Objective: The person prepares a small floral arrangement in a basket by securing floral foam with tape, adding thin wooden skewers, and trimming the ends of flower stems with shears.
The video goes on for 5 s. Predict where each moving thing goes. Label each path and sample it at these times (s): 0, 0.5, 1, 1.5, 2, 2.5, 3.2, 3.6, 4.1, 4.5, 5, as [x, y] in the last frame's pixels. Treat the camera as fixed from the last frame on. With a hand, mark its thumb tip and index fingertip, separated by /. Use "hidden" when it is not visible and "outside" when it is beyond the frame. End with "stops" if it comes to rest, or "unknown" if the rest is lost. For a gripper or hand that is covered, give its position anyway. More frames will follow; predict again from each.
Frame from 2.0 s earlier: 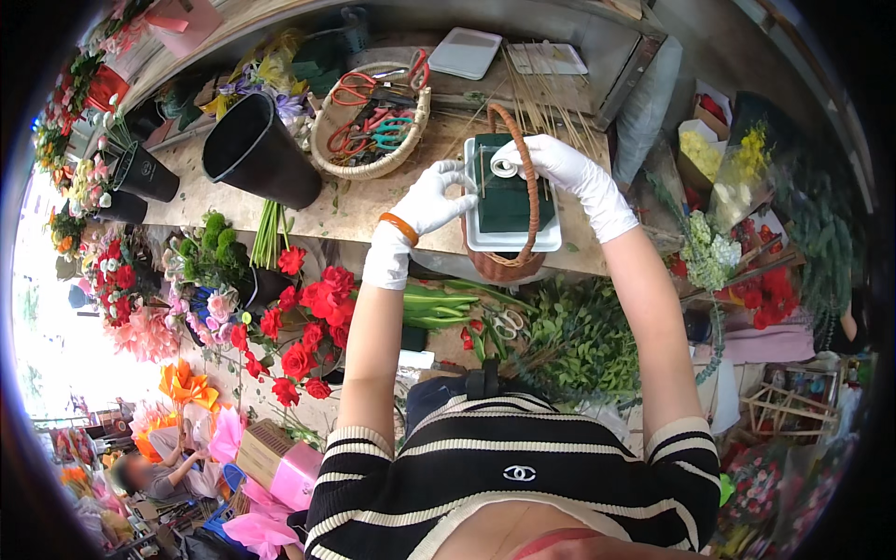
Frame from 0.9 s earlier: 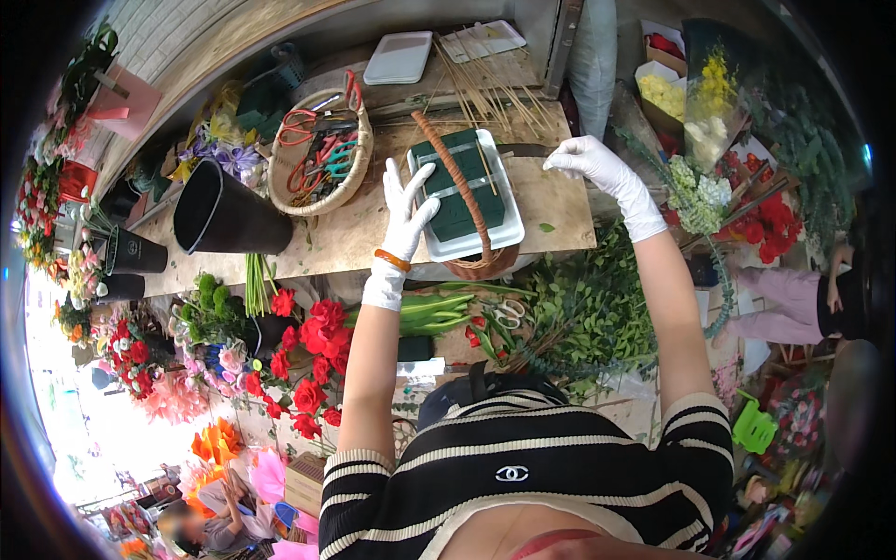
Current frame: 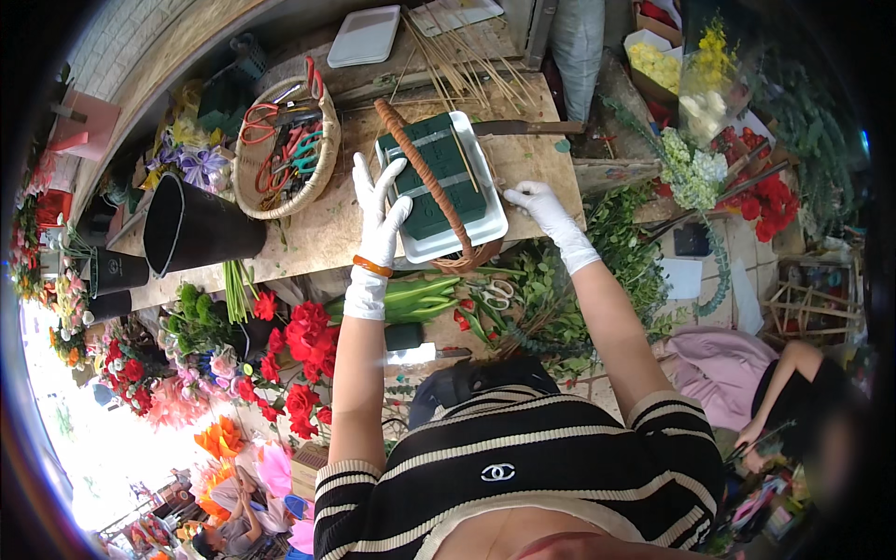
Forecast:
nearly empty tape roll with white core: [512, 197] [504, 151] [508, 153] [485, 148] [494, 146] [430, 190] [335, 267] [457, 317] [579, 388] [669, 437] hidden
left hand: [411, 203]/[399, 165] [389, 187]/[388, 157] [466, 174]/[465, 145] [473, 174]/[469, 137] [491, 151]/[491, 137] [456, 164]/[455, 168] [319, 263]/[329, 242] [441, 322]/[449, 314] [484, 336]/[492, 333] [422, 349]/[420, 342] [458, 350]/[454, 353]
right hand: [505, 193]/[512, 204] [508, 160]/[501, 153] [509, 157]/[509, 141] [483, 154]/[483, 143] [504, 162]/[500, 145] [500, 187]/[484, 167] [494, 197]/[475, 165] [461, 327]/[459, 317] [713, 554]/outside [656, 484]/[674, 480] [587, 507]/[598, 498]

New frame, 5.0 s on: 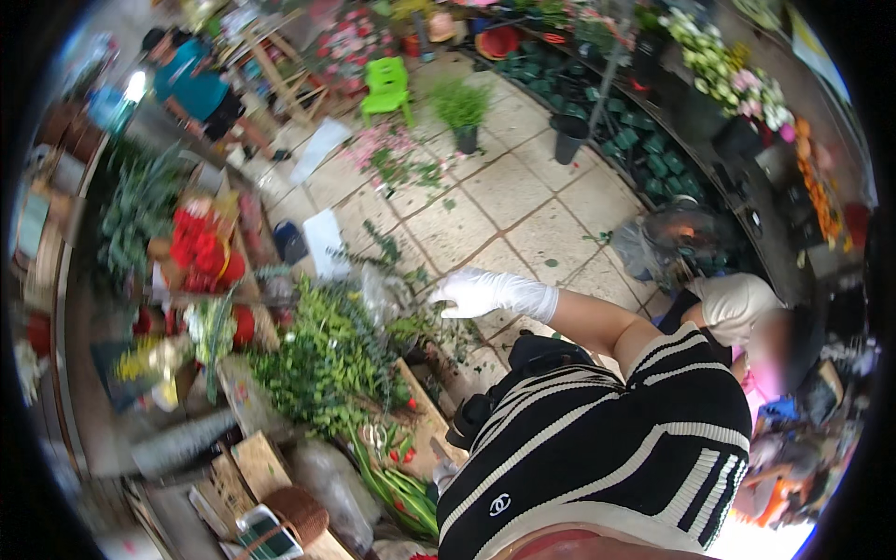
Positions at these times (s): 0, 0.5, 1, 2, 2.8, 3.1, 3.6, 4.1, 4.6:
yellowish clear tape roll: hidden hidden hidden hidden [767, 167] [767, 167] [767, 167] [766, 165] [785, 181]
left hand: [439, 446]/[445, 447] [490, 267]/[488, 266] [477, 257]/[473, 256] [625, 167]/[620, 170] [753, 180]/[754, 177] [760, 181]/[761, 177] [765, 182]/[766, 175] [765, 177]/[766, 170] [780, 183]/[781, 185]
right hand: [447, 316]/[438, 302] [638, 292]/[639, 288] [620, 293]/[619, 294] [623, 306]/[615, 303] [736, 197]/[730, 205] [727, 198]/[735, 213] [722, 204]/[730, 211] [730, 207]/[730, 222] [736, 191]/[740, 197]

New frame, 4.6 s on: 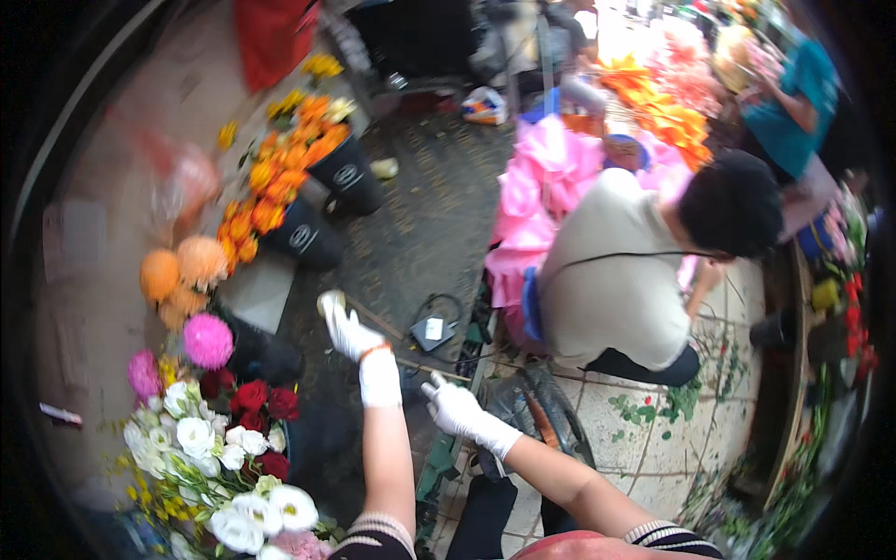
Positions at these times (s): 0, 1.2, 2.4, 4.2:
left hand: [336, 305]/[330, 296] outside unknown
right hand: [433, 406]/[428, 385] outside unknown

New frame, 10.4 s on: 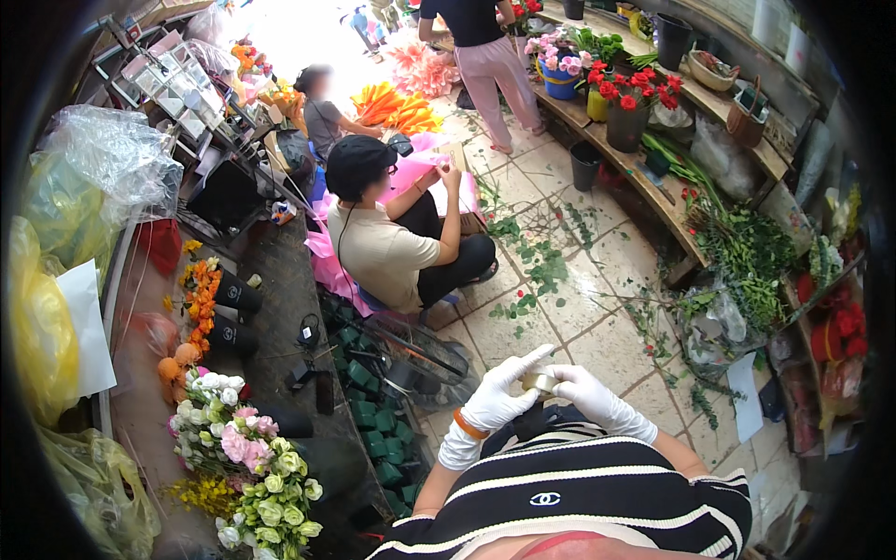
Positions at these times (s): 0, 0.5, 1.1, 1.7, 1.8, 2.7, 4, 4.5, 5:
yellowish clear tape roll: [539, 382] [567, 370] [657, 339] [685, 290] [683, 266] [718, 162] [768, 101] stops
left hand: [538, 395]/[546, 349] [564, 381]/[576, 336] [651, 350]/[665, 310] [683, 298]/[696, 270] [683, 271]/[694, 247] [624, 220]/[618, 221] [663, 188]/[666, 191] [660, 145]/[660, 156] [658, 111]/[650, 100]
right hand: [555, 391]/[538, 389] [578, 379]/[560, 375] [667, 348]/[650, 342] [691, 300]/[677, 290] [689, 274]/[675, 270] [718, 164]/[714, 165] [758, 100]/[764, 99] stops

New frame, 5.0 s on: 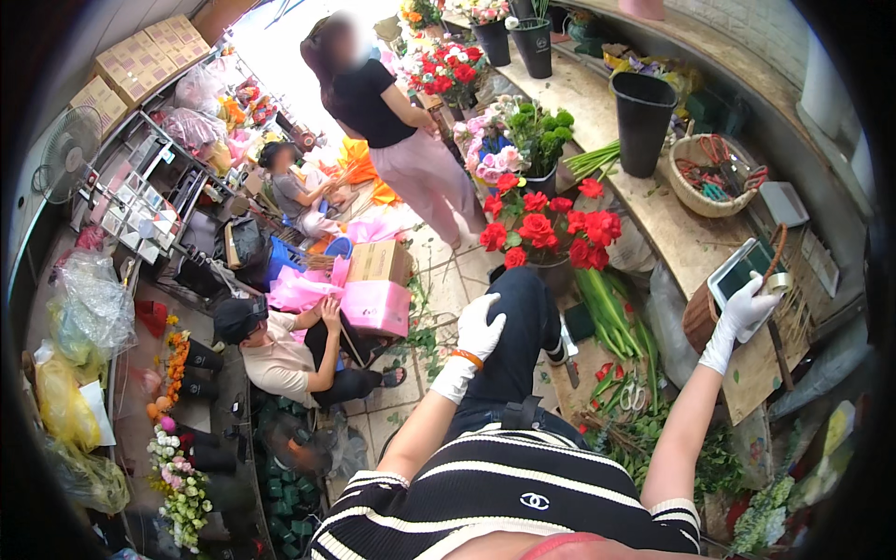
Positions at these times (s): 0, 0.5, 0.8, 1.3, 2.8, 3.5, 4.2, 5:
left hand: [503, 317]/[497, 297] [539, 288]/[529, 260] [541, 283]/[531, 261] [542, 284]/[532, 260] [533, 303]/[525, 276] [557, 305]/[551, 277] [567, 317]/[563, 288] [579, 274]/[580, 248]

